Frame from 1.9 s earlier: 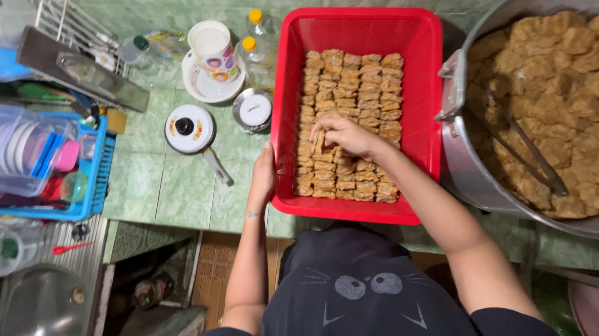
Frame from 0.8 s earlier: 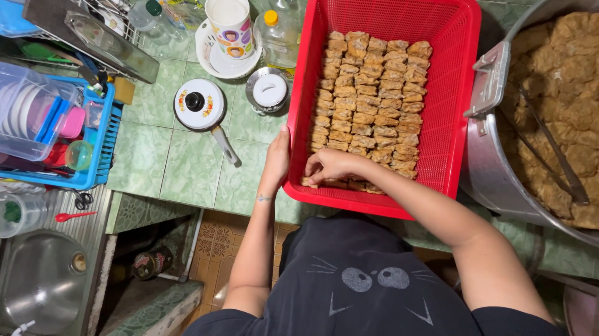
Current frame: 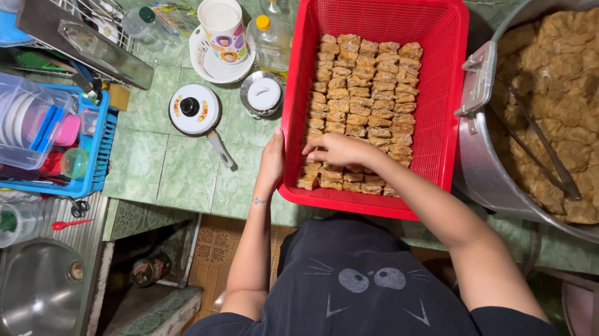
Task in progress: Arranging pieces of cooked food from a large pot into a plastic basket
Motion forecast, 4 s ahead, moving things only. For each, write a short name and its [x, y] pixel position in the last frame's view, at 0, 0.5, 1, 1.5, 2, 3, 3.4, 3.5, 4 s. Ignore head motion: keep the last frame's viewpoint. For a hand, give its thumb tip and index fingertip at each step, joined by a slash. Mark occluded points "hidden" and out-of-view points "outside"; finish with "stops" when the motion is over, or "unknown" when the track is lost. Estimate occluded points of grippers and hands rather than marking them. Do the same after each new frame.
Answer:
left hand: [279, 128]/[292, 129] [280, 126]/[291, 129] [276, 129]/[294, 141] [279, 128]/[297, 137] [280, 130]/[294, 142] [287, 127]/[302, 140] [287, 126]/[303, 137] [287, 126]/[301, 141] [285, 127]/[300, 144]
right hand: [308, 160]/[305, 158] [356, 174]/[346, 161] [583, 177]/[581, 169] outside outside outside outside outside outside

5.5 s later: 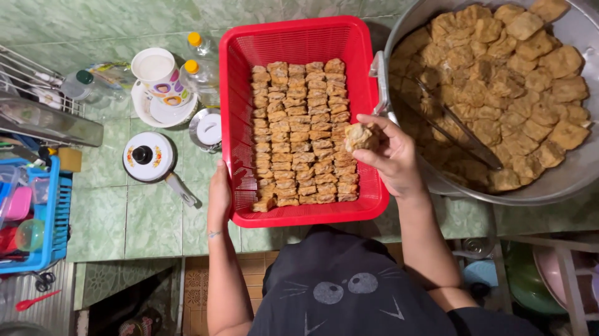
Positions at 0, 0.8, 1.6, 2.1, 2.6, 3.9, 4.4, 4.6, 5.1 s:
fried tofu piece: [360, 137] [342, 145] [329, 148] [323, 150] [307, 141] [263, 198] stops
right hand: [353, 155]/[364, 117] [329, 161]/[341, 138] [322, 156]/[331, 137] [321, 159]/[327, 139] [313, 146]/[311, 142] [258, 193]/[256, 192] [263, 192]/[258, 188] [266, 198]/[259, 191] [264, 190]/[258, 187]

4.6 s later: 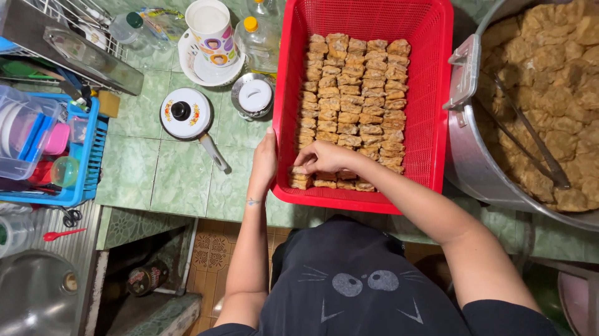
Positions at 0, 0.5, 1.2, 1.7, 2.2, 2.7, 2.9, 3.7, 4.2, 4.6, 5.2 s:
left hand: [271, 127]/[283, 130] [271, 126]/[283, 130] [270, 127]/[282, 129] [270, 126]/[282, 129] [270, 126]/[282, 129] [269, 127]/[280, 130] [270, 127]/[281, 130] [269, 128]/[280, 132] [269, 127]/[278, 132] [275, 122]/[282, 132] [271, 125]/[286, 143]
right hand: [303, 173]/[296, 165] [303, 165]/[295, 161] [305, 173]/[297, 163] [300, 165]/[297, 162] [303, 160]/[300, 162] [293, 167]/[294, 162] [299, 167]/[294, 161] [303, 160]/[294, 164] [325, 153]/[313, 149] [520, 170]/[514, 156] [553, 98]/[561, 85]

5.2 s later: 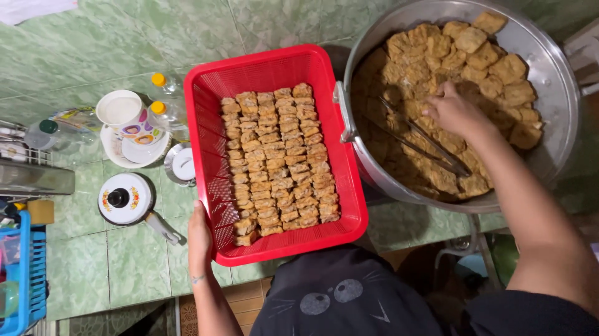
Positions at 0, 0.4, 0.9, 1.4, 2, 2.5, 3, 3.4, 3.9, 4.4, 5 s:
fried tofu piece: hidden [453, 93] [456, 101] [408, 133] [306, 161] [301, 164] [295, 164] [294, 158] [258, 159] [241, 196] [246, 215]
left hand: [196, 201]/[219, 210] [197, 202]/[219, 204] [197, 202]/[219, 203] [197, 200]/[217, 204] [193, 202]/[211, 204] [196, 203]/[212, 202] [196, 205]/[211, 203] [195, 205]/[210, 203] [195, 204]/[211, 202] [194, 202]/[211, 199] [196, 201]/[213, 197]
right hand: [426, 111]/[430, 97] [422, 111]/[432, 94] [456, 105]/[447, 99] [410, 143]/[408, 118] [306, 175]/[309, 147] [299, 168]/[299, 141] [299, 165]/[308, 155] [293, 177]/[297, 156] [257, 167]/[254, 154] [247, 205]/[247, 193] [256, 219]/[248, 209]

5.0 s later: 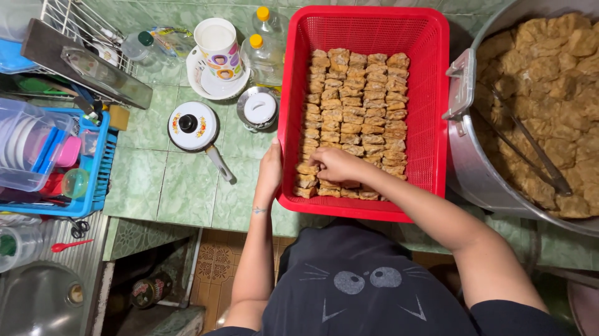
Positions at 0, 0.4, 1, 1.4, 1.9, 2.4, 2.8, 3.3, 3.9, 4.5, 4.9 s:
fried tofu piece: hidden hidden hidden hidden hidden hidden hidden [554, 63] [575, 70] [421, 124] [427, 121]
left hand: [276, 137]/[288, 140] [277, 135]/[289, 139] [276, 137]/[288, 141] [275, 137]/[285, 140] [274, 138]/[284, 145] [273, 137]/[285, 155] [274, 139]/[278, 161] [275, 138]/[282, 159] [274, 137]/[282, 158] [276, 133]/[285, 141] [275, 132]/[284, 140]
right hand: [319, 175]/[312, 164] [319, 177]/[305, 163] [314, 189]/[303, 166] [321, 188]/[305, 161] [398, 153]/[390, 124] [563, 106]/[572, 85] [558, 74]/[543, 52] [543, 86]/[549, 51] [569, 84]/[598, 53] [420, 134]/[427, 120] [421, 131]/[427, 118]

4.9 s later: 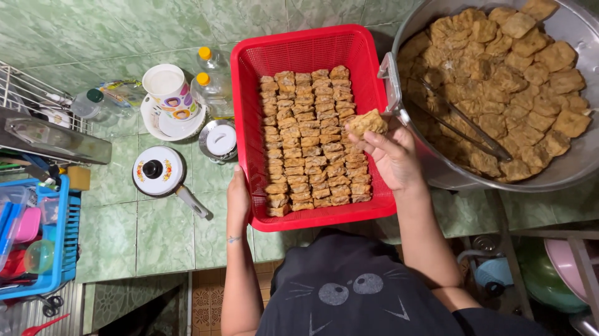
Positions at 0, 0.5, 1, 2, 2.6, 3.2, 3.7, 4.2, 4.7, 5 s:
fried tofu piece: [367, 125] [360, 123] [356, 128] [353, 131] [321, 135] [274, 178] [276, 182] stops
right hand: [364, 136]/[366, 123] [354, 134]/[361, 119] [349, 137]/[358, 116] [347, 138]/[355, 120] [322, 142]/[317, 127] [281, 185]/[276, 176] [286, 179]/[274, 180] [272, 179]/[270, 178] [273, 185]/[270, 181] [273, 185]/[270, 174]

